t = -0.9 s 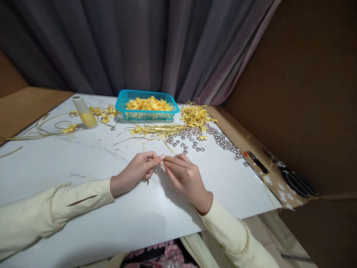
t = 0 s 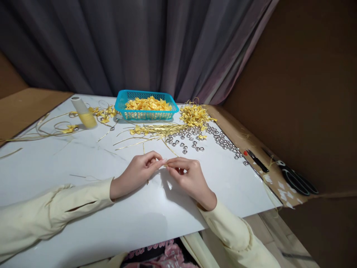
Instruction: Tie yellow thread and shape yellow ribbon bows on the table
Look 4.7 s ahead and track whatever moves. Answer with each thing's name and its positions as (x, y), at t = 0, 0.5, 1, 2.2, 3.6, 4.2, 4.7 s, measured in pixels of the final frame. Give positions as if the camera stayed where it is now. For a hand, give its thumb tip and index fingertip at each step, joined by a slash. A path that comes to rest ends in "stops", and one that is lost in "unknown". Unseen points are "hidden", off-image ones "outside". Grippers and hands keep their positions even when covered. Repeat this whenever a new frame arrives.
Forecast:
left hand: (165, 161)/(163, 165) (162, 169)/(168, 165) (162, 171)/(166, 169) (165, 169)/(165, 172) (164, 166)/(162, 173) stops
right hand: (170, 167)/(162, 171) (169, 167)/(162, 171) (169, 167)/(162, 172) (169, 171)/(165, 175) (168, 169)/(167, 173) (168, 169)/(168, 172) (169, 167)/(170, 174)

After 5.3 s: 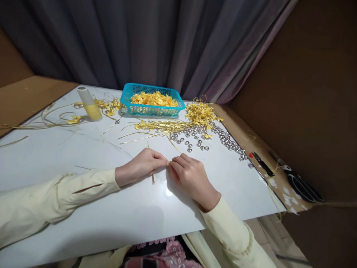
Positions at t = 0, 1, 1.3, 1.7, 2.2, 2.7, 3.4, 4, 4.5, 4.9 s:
left hand: (167, 165)/(163, 171) (167, 163)/(164, 170) (168, 162)/(165, 169) (167, 163)/(163, 169) (169, 163)/(168, 169) (169, 161)/(167, 168) (165, 161)/(158, 166) (167, 160)/(164, 166) (163, 162)/(156, 165) (169, 160)/(161, 165)
right hand: (173, 165)/(173, 171) (174, 166)/(173, 166) (174, 165)/(173, 165) (174, 163)/(172, 165) (173, 166)/(170, 165) (173, 164)/(170, 165) (173, 162)/(174, 167) (175, 162)/(171, 167) (175, 166)/(173, 171) (184, 157)/(181, 157)

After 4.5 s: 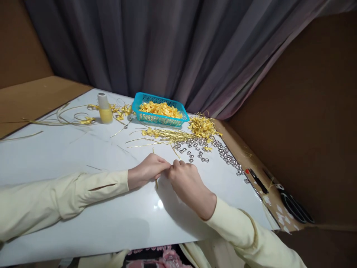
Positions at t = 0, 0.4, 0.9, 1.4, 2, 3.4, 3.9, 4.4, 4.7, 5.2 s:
left hand: (167, 169)/(162, 172) (173, 168)/(165, 172) (170, 168)/(168, 173) (172, 168)/(170, 173) (173, 168)/(165, 172) (173, 167)/(161, 163) (171, 169)/(159, 163) (174, 169)/(165, 167) (176, 172)/(170, 176) (174, 169)/(174, 170)
right hand: (178, 175)/(175, 179) (187, 167)/(183, 166) (179, 172)/(177, 178) (184, 170)/(179, 170) (179, 168)/(179, 175) (176, 169)/(175, 170) (176, 166)/(174, 173) (175, 171)/(179, 166) (168, 174)/(167, 166) (172, 175)/(178, 180)

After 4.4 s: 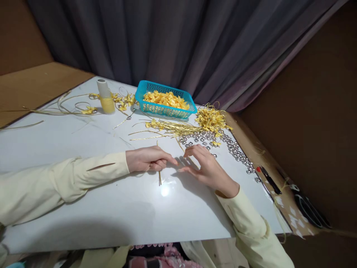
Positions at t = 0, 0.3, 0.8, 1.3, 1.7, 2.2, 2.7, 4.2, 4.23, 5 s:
thin yellow thread: (178, 163) (179, 166) (180, 166) (182, 166) (184, 165) (178, 157) (177, 161) (185, 160) (185, 160) (183, 166)
left hand: (178, 164)/(169, 162) (180, 168)/(174, 171) (179, 165)/(179, 166) (178, 164)/(177, 162) (176, 166)/(176, 161) (178, 160)/(177, 156) (177, 159)/(176, 153) (180, 168)/(180, 162) (181, 168)/(181, 164) (189, 174)/(180, 182)
right hand: (180, 167)/(184, 161) (172, 169)/(171, 161) (177, 171)/(182, 176) (187, 169)/(185, 175) (191, 172)/(189, 176) (175, 168)/(174, 160) (180, 167)/(180, 175) (193, 165)/(191, 168) (194, 165)/(191, 168) (186, 162)/(184, 168)

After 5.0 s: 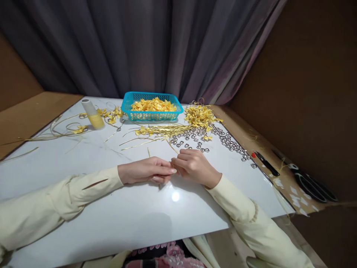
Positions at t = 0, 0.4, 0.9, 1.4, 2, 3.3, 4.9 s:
black thread snips: (268, 165) (268, 165) (266, 163) (279, 152) (209, 179) (179, 176) (179, 178)
thin yellow thread: (173, 165) (175, 163) (177, 172) (178, 174) (178, 176) (175, 179) (176, 182)
left hand: (178, 171)/(171, 181) (175, 168)/(177, 176) (175, 168)/(177, 175) (176, 169)/(177, 177) (176, 172)/(178, 179) (175, 175)/(175, 183) (174, 178)/(176, 187)
right hand: (175, 162)/(176, 168) (180, 159)/(182, 166) (265, 165)/(271, 171) (286, 157)/(278, 155) (205, 182)/(194, 174) (180, 176)/(181, 192) (180, 177)/(183, 194)

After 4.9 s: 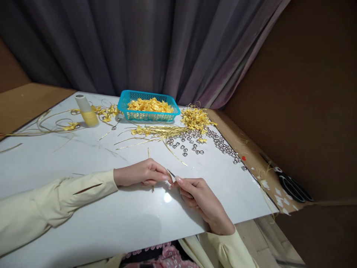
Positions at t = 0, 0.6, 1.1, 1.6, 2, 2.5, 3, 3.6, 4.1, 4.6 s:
black thread snips: (176, 179) (188, 172) (265, 156) (253, 148) (256, 152) stops
thin yellow thread: (172, 183) (169, 189) (167, 193) (168, 191) (170, 187) (183, 194) (199, 202) (204, 187) (210, 191) (181, 207)
left hand: (171, 179)/(172, 188) (167, 183)/(168, 191) (165, 186)/(166, 195) (167, 185)/(167, 195) (170, 178)/(169, 189) (204, 233)/(195, 230) (196, 245)/(201, 237) (187, 246)/(184, 225) (164, 244)/(182, 236) (123, 121)/(127, 124)
right hand: (177, 178)/(179, 194) (190, 172)/(182, 184) (257, 153)/(264, 161) (248, 143)/(253, 148) (269, 141)/(263, 150) (185, 183)/(189, 207) (235, 183)/(219, 183) (233, 170)/(229, 161) (244, 168)/(235, 163) (221, 165)/(216, 166)

